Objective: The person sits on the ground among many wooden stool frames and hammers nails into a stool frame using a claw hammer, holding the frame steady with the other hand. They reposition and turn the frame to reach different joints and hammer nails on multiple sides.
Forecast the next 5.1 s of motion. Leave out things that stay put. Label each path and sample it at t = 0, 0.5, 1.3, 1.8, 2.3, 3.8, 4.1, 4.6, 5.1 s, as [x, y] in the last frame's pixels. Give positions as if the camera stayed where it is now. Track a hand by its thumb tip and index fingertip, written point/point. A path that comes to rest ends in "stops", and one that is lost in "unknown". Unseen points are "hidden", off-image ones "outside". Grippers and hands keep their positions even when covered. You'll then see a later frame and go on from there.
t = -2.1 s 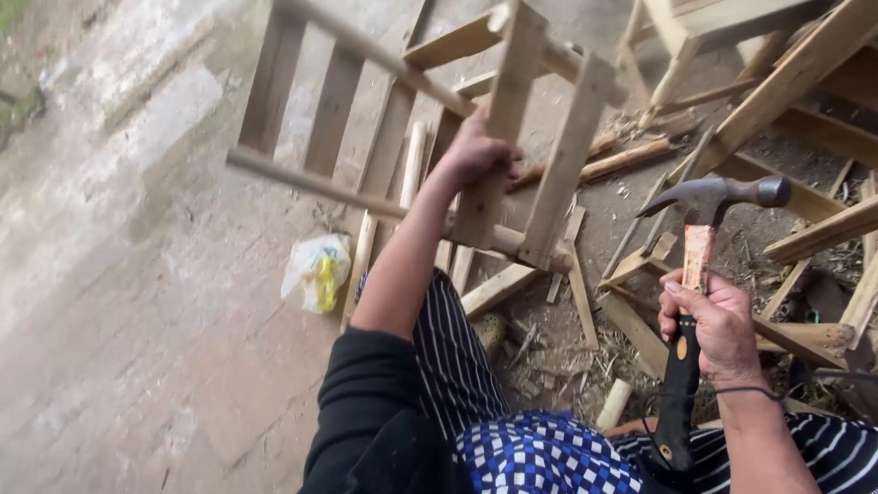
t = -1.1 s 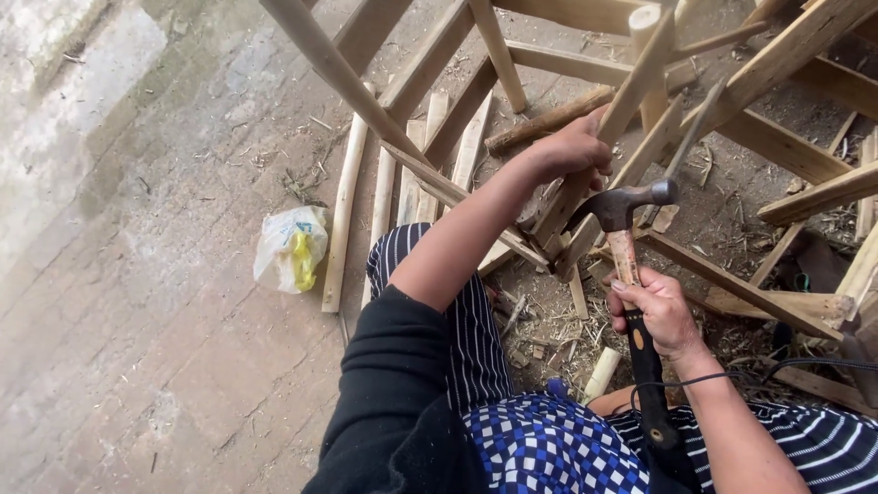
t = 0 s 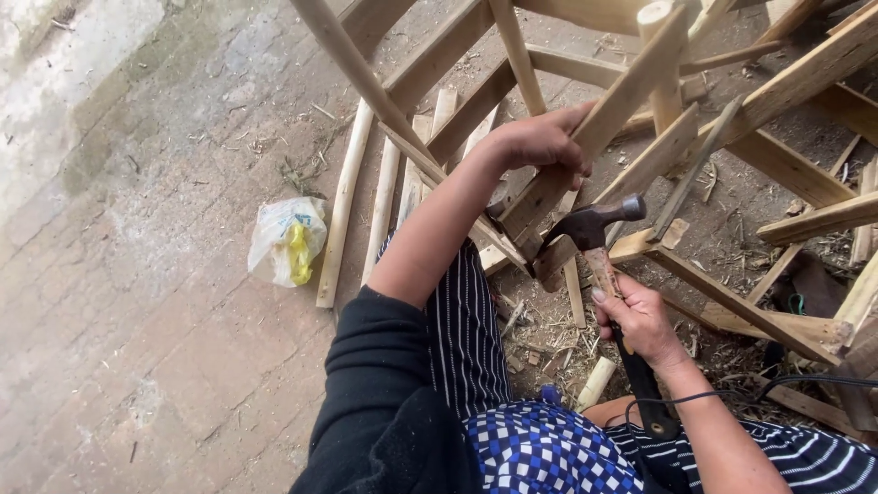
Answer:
claw hammer with black and orange handle: [612, 310] [610, 309] [595, 310] [593, 316] [616, 298] [607, 308] [607, 306] [595, 321] [610, 310]
wooden stool frame with slatted back: [505, 82] [540, 84] [543, 87] [525, 93] [524, 91] [531, 87] stops
left hand: [585, 166]/[607, 99] [546, 193]/[553, 155] [534, 197]/[509, 196] [546, 194]/[514, 193] [549, 198]/[516, 197] [548, 210]/[516, 206] [551, 212]/[516, 208] [547, 209]/[514, 205] [553, 209]/[521, 208]
right hand: [596, 292]/[595, 305] [588, 293]/[592, 304] [572, 297]/[575, 299] [570, 305]/[575, 309] [590, 295]/[597, 299] [590, 313]/[591, 305] [589, 308]/[593, 304] [578, 300]/[583, 303] [590, 294]/[598, 305]

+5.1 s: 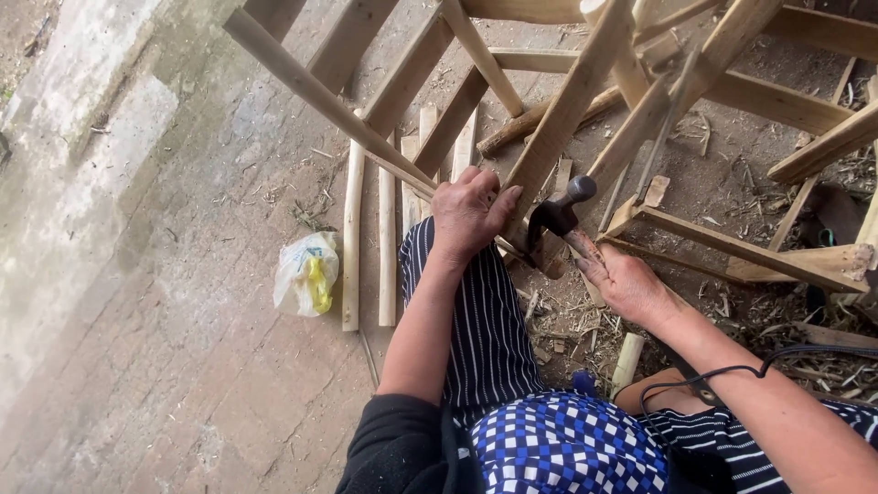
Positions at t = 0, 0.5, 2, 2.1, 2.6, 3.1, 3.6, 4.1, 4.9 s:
claw hammer with black and orange handle: [608, 277] [610, 273] [609, 288] [609, 289] [607, 297] [621, 288] [625, 278] [587, 304] [586, 301]
left hand: [521, 190]/[493, 196] [523, 194]/[495, 198] [517, 194]/[490, 198] [517, 193]/[490, 197] [515, 195]/[488, 199] [518, 195]/[490, 197] [514, 193]/[488, 196] [502, 192]/[479, 197] [500, 192]/[475, 197]
right hand: [583, 265]/[597, 275] [580, 262]/[598, 274] [586, 280]/[593, 280] [588, 291]/[585, 269] [589, 314]/[603, 311] [612, 308]/[622, 301] [616, 300]/[624, 293] [580, 317]/[584, 309] [576, 320]/[582, 305]

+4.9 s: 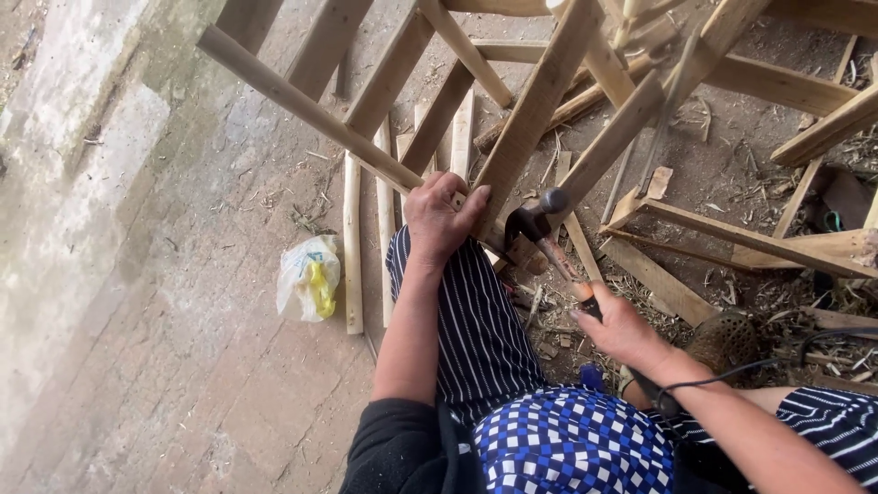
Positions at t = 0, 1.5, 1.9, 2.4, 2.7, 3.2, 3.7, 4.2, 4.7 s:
left hand: [489, 191]/[465, 197] [488, 192]/[464, 200] [485, 194]/[462, 202] [485, 194]/[461, 201] [485, 193]/[462, 206] [492, 189]/[474, 190] [490, 198]/[482, 207] [488, 198]/[477, 207] [492, 198]/[474, 207]
right hand: [575, 316]/[580, 300] [568, 308]/[583, 306] [574, 299]/[583, 304] [579, 324]/[580, 300] [599, 364]/[603, 305] [600, 359]/[603, 303] [610, 346]/[613, 336] [619, 346]/[631, 347] [594, 348]/[605, 352]

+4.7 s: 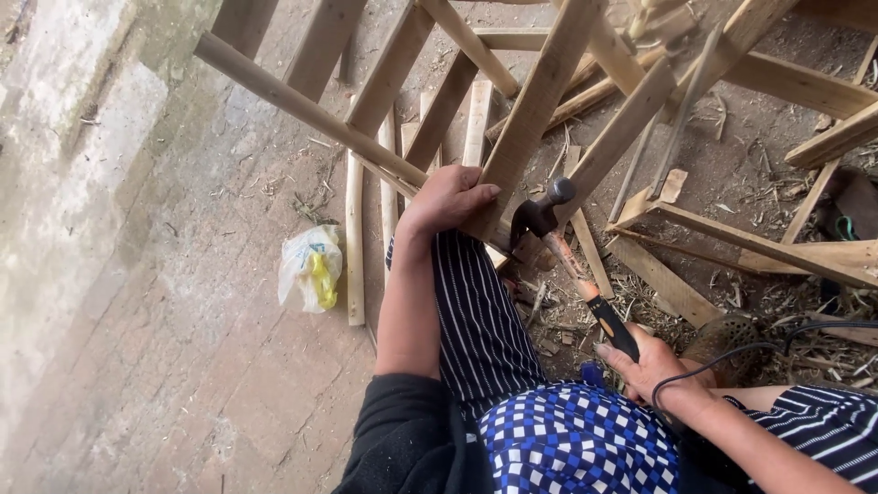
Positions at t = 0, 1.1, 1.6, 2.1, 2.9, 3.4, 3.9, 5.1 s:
claw hammer with black and orange handle: [594, 298] [602, 280] [606, 280] [591, 293] [595, 283] [595, 291] [594, 290] [589, 302]
left hand: [497, 193]/[477, 201] [486, 210]/[476, 209] stops
right hand: [600, 345]/[611, 349] [620, 343]/[645, 346] [626, 338]/[647, 344] [605, 350]/[613, 359] [604, 348]/[619, 355] [617, 353]/[626, 342] [604, 360]/[614, 360] [607, 370]/[615, 362]

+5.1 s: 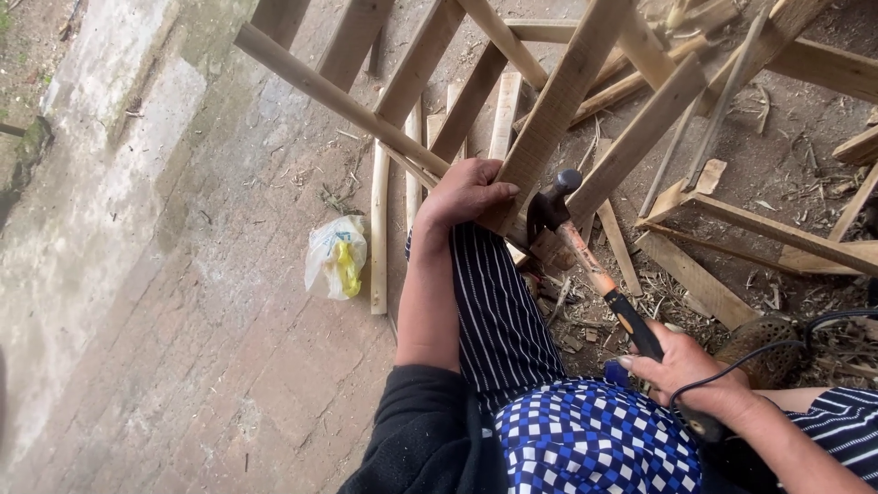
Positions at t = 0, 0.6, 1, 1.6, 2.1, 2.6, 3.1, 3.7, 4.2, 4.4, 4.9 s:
claw hammer with black and orange handle: [609, 292] [609, 290] [619, 278] [626, 269] [612, 294] [611, 291] [607, 297] [612, 294] [621, 280] [623, 280] [616, 289]
right hand: [626, 361]/[634, 353] [624, 355]/[636, 353] [641, 348]/[658, 345] [654, 341]/[676, 342] [627, 353]/[637, 352] [618, 362]/[634, 361] [614, 370]/[628, 366] [622, 365]/[637, 363] [644, 351]/[662, 347] [647, 351]/[668, 348] [636, 356]/[646, 353]

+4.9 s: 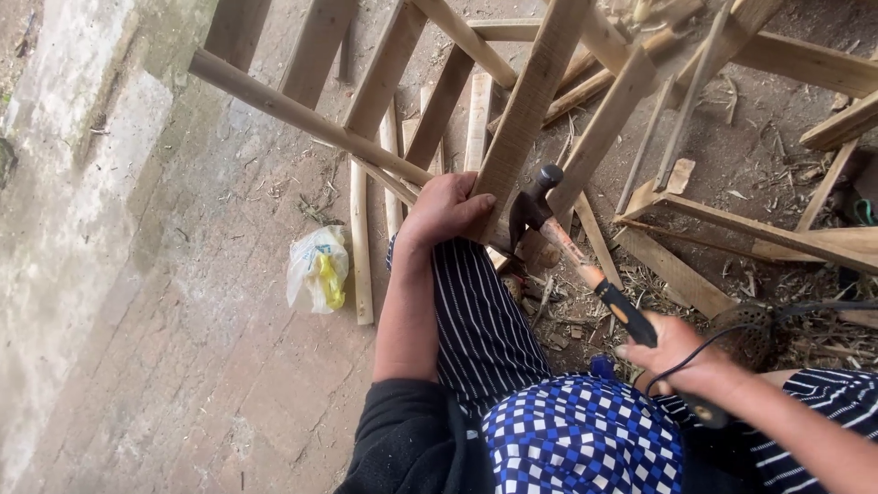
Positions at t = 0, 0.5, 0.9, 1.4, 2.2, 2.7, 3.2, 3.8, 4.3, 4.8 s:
claw hammer with black and orange handle: [601, 285] [598, 287] [603, 275] [609, 265] [595, 292] [594, 293] [597, 288] [600, 287] [607, 280] [611, 266]
left hand: [494, 204]/[475, 204] [489, 200]/[475, 207] [486, 206]/[476, 206] [486, 214]/[474, 211] [490, 208]/[478, 208] [489, 212]/[479, 211] [489, 210]/[481, 209] [487, 217]/[472, 215] [485, 225]/[476, 222] [481, 224]/[480, 220]
right hand: [624, 352]/[634, 348] [607, 367]/[622, 366] [620, 354]/[640, 352] [637, 344]/[653, 341] [605, 365]/[623, 368] [603, 372]/[619, 374] [655, 422]/[648, 350] [666, 432]/[665, 351] [699, 415]/[687, 328] [722, 388]/[700, 304]

